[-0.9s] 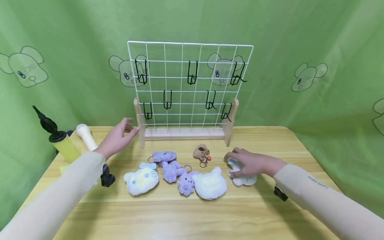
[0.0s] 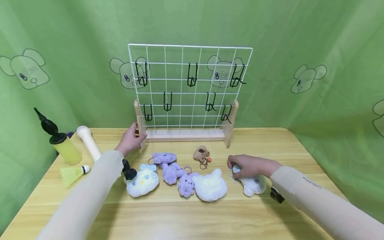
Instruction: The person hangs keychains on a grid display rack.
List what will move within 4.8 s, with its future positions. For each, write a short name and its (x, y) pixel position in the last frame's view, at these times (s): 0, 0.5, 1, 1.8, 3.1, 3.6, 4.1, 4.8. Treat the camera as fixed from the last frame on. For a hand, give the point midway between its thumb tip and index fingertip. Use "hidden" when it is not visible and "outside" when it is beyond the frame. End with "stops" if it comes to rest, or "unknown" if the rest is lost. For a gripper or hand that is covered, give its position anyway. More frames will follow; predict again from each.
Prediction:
white cat plush keychain: (253, 184) (252, 184) (251, 183) (245, 181) (162, 122) (138, 106) (145, 105) (147, 103)
right hand: (240, 173) (240, 171) (238, 169) (244, 157) (172, 91) (152, 78) (154, 81) (164, 81)

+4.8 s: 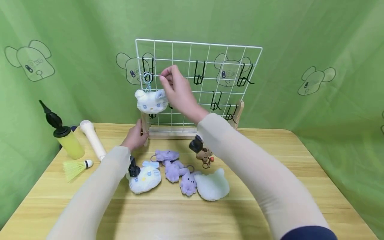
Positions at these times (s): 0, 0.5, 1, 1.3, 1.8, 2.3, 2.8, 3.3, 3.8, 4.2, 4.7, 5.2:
white cat plush keychain: (212, 185) (212, 185) (210, 191) (213, 191) (213, 189) (214, 187) (219, 187) (241, 175) (241, 177) (232, 182) (220, 189) (236, 186)
right hand: (171, 78) (198, 133) (210, 173) (217, 182) (225, 184) (227, 180) (230, 179) (234, 179) (232, 185) (227, 184) (227, 184) (226, 180)

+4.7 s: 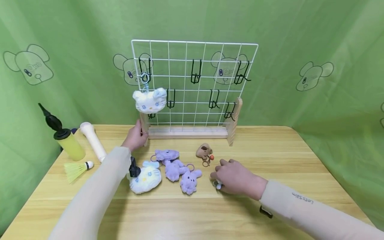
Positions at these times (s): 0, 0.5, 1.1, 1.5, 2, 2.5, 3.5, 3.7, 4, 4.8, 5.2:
white cat plush keychain: (220, 187) (236, 184) (225, 181) (215, 177) (209, 142) (199, 112) (194, 106) (193, 105) (196, 103) stops
right hand: (227, 181) (225, 177) (226, 160) (220, 153) (214, 120) (207, 89) (202, 84) (203, 84) (205, 85) (218, 91) (177, 134)

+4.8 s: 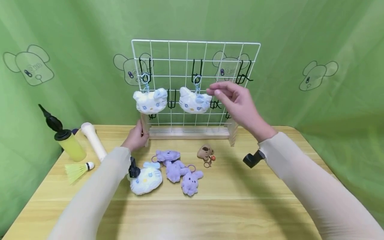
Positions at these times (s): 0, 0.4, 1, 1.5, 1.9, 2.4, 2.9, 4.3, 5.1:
white cat plush keychain: (146, 180) (146, 180) (146, 183) (154, 189) (156, 191) (161, 196) (165, 196) (178, 182) (237, 132)
right hand: (220, 91) (177, 135) (151, 165) (155, 172) (158, 176) (161, 180) (165, 183) (191, 152) (254, 101)

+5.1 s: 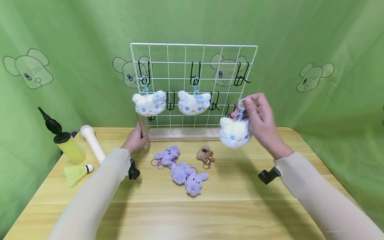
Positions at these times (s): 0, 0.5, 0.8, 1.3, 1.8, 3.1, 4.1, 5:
white cat plush keychain: (235, 133) (245, 111) (239, 107) (234, 104) stops
right hand: (252, 102) (263, 80) (258, 78) (252, 79) (256, 80) (226, 134) (216, 160) (221, 159)

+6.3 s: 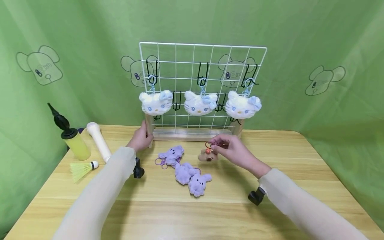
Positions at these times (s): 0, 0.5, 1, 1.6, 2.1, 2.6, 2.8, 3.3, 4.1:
brown capybara keychain: (208, 155) (197, 150) (179, 136) (175, 127) (170, 123) (170, 120) (170, 122) (174, 121) (174, 121)
right hand: (220, 146) (208, 137) (196, 124) (191, 116) (187, 113) (186, 113) (186, 114) (191, 122) (206, 166)

